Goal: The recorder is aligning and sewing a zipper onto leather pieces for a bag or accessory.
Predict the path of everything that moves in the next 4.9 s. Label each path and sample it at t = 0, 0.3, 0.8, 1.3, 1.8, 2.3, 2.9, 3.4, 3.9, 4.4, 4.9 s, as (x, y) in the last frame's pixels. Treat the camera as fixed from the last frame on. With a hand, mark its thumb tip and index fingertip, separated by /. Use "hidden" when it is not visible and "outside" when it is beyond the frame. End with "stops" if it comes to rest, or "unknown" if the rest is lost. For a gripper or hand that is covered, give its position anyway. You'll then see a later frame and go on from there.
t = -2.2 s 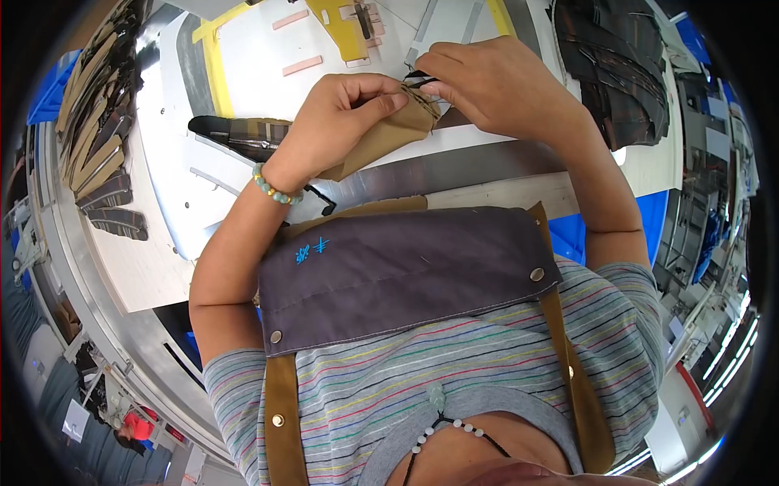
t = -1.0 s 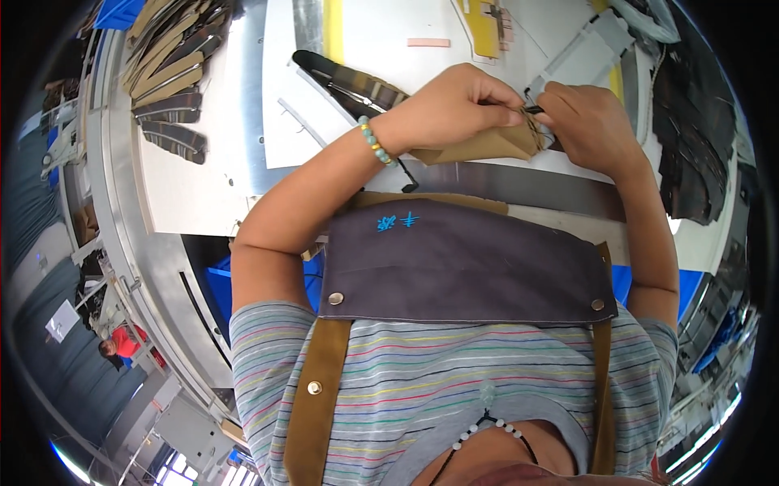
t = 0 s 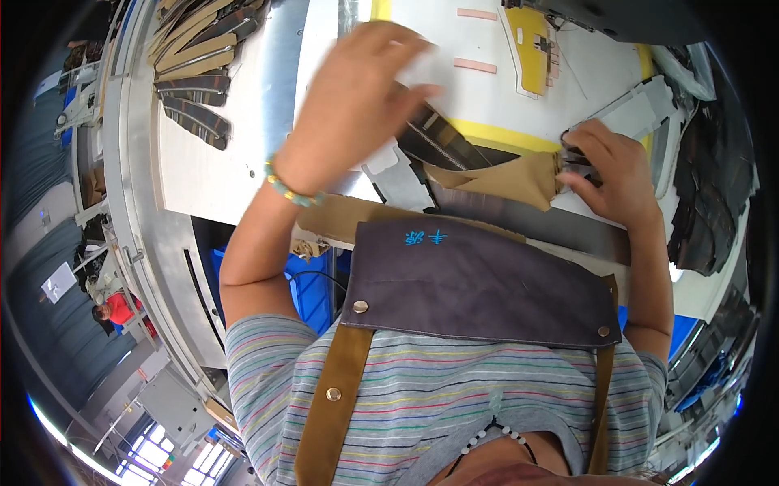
plaid zipper panel with tan lining and white end tabs: (475, 168) (453, 153) (489, 92) (495, 93) (499, 94) (503, 92) (513, 92) (511, 91) (505, 92) (509, 93) (511, 91)
black and green thread snips: (577, 164) (577, 169) (633, 135) (632, 120) (648, 130) (662, 135) (662, 131) (658, 126) (656, 121) (653, 126) (655, 131)
left hand: (432, 91)/(435, 51) (350, 100)/(352, 55) (360, 111)/(365, 79) (364, 111)/(366, 77) (365, 110)/(367, 77) (367, 109)/(371, 79) (357, 114)/(357, 80) (357, 112)/(356, 80) (357, 113)/(357, 81) (352, 104)/(350, 73) (349, 103)/(347, 73)
right hand: (564, 167)/(570, 142) (568, 185)/(564, 150) (627, 130)/(628, 106) (629, 130)/(625, 88) (637, 125)/(630, 85) (630, 116)/(640, 87) (630, 117)/(638, 82) (627, 117)/(634, 80) (626, 112)/(632, 87) (626, 112)/(626, 105) (630, 115)/(627, 101)

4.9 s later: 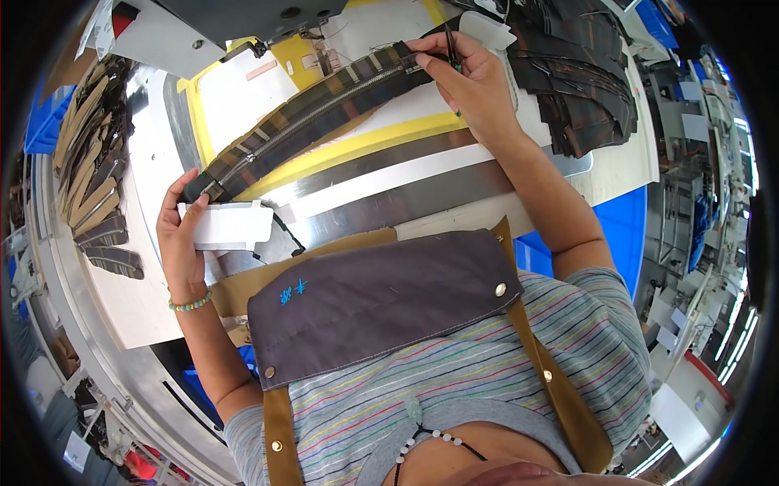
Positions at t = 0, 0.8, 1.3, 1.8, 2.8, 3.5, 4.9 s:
left hand: (206, 198)/(196, 173) (206, 199)/(196, 174) (205, 198)/(196, 173) (207, 199)/(196, 174) (205, 199)/(195, 174) (206, 197)/(196, 173) (225, 201)/(211, 166)

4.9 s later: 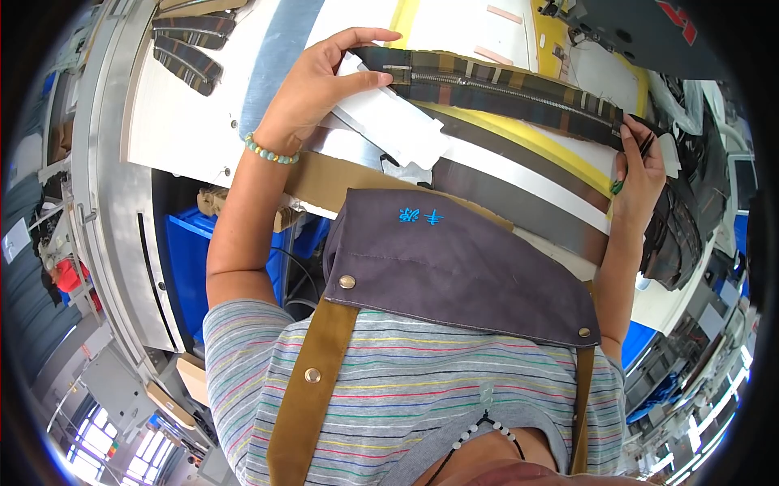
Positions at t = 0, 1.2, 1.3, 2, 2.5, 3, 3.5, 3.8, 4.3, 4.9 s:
plaid zipper panel with tan lining and white end tabs: (511, 94) (516, 96) (516, 97) (502, 91) (504, 91) (510, 93) (511, 98) (512, 99) (518, 103) (558, 124)
black and green thread snips: (644, 148) (644, 146) (644, 146) (644, 145) (644, 144) (643, 146) (644, 146) (643, 146) (645, 147) (661, 173)
left hand: (389, 84)/(397, 43) (373, 117)/(406, 64) (399, 144)/(434, 93) (356, 101)/(364, 87) (353, 75)/(357, 37) (383, 76)/(393, 41) (387, 86)/(397, 57) (386, 85)/(398, 55) (395, 98)/(400, 70) (591, 150)/(618, 113)
right hand: (625, 130)/(624, 119) (624, 129)/(624, 117) (624, 129)/(624, 117) (624, 128)/(625, 117) (624, 129)/(624, 116) (625, 130)/(625, 118) (624, 130)/(624, 118) (624, 130)/(624, 117) (625, 132)/(625, 119) (651, 147)/(640, 124)

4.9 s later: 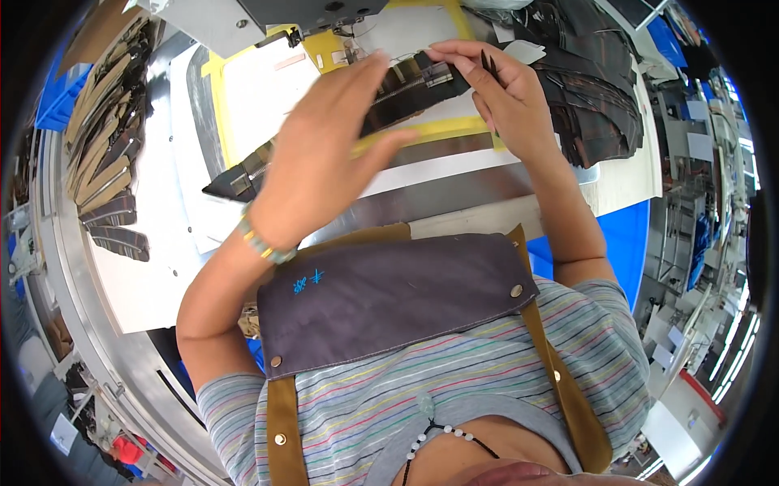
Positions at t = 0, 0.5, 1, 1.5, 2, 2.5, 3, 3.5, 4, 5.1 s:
plaid zipper panel with tan lining and white end tabs: (363, 122) (391, 159) (397, 161) (401, 164) (401, 166) (400, 165) (401, 165) (398, 166) (402, 165) (423, 161)
black and green thread snips: (492, 70) (528, 42) (476, 111) (465, 110) (460, 114) (459, 113) (460, 114) (457, 114) (471, 119) (455, 104)
left hand: (400, 118)/(393, 67) (438, 94)/(455, 104) (437, 100)/(440, 98) (442, 107)/(444, 109) (441, 114)/(444, 116) (441, 114)/(442, 117) (441, 115)/(441, 115) (440, 117)/(442, 117) (441, 107)/(441, 106) (441, 116)/(437, 117)
right hand: (460, 59)/(437, 50) (517, 38)/(516, 35) (468, 118)/(471, 107) (456, 120)/(473, 117) (455, 124)/(470, 121) (453, 122)/(467, 119) (456, 121)/(467, 121) (454, 125)/(466, 127) (457, 124)/(464, 111) (449, 115)/(462, 118)

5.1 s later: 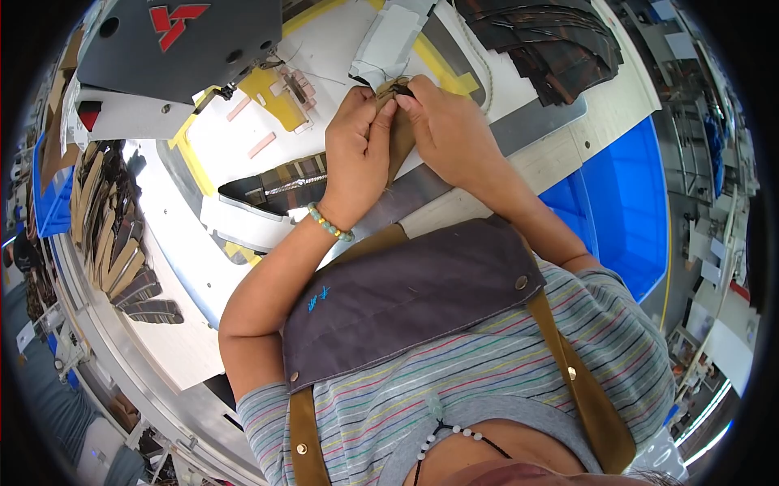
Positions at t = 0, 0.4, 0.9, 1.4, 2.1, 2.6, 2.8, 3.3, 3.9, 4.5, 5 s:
left hand: (392, 107)/(391, 109) (387, 107)/(385, 111) (387, 108)/(383, 112) (391, 111)/(387, 117) (385, 106)/(381, 117) (391, 112)/(382, 121) (391, 111)/(383, 118) (386, 105)/(389, 109) (391, 109)/(381, 121) (389, 108)/(378, 122) (386, 109)/(387, 107)

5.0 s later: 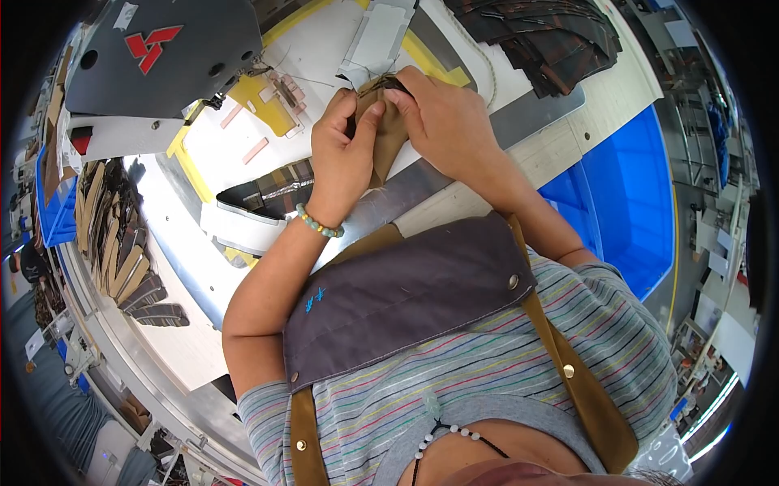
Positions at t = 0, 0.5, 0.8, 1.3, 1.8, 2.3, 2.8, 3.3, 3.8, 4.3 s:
plaid zipper panel with tan lining and white end tabs: (380, 163) (405, 170) (379, 164) (379, 164) (387, 164) (376, 166) stops
black and green thread snips: (397, 84) (404, 67) (424, 71) (396, 85) (394, 80) (401, 81) (402, 81) (399, 72) (408, 85) (406, 85)
left hand: (377, 109)/(378, 106) (409, 134)/(401, 140) (380, 99)/(380, 105) (382, 102)/(377, 114) (388, 112)/(378, 126) (379, 101)/(386, 95) (379, 102)/(383, 104) (384, 108)/(384, 118) (380, 102)/(388, 102) (381, 102)/(389, 102)
right hand: (391, 96)/(406, 94) (401, 85)/(413, 84) (415, 71)/(415, 57) (396, 96)/(388, 69) (399, 93)/(392, 73) (402, 92)/(394, 70) (400, 92)/(394, 71) (407, 89)/(403, 76) (402, 93)/(405, 75) (401, 96)/(404, 76)

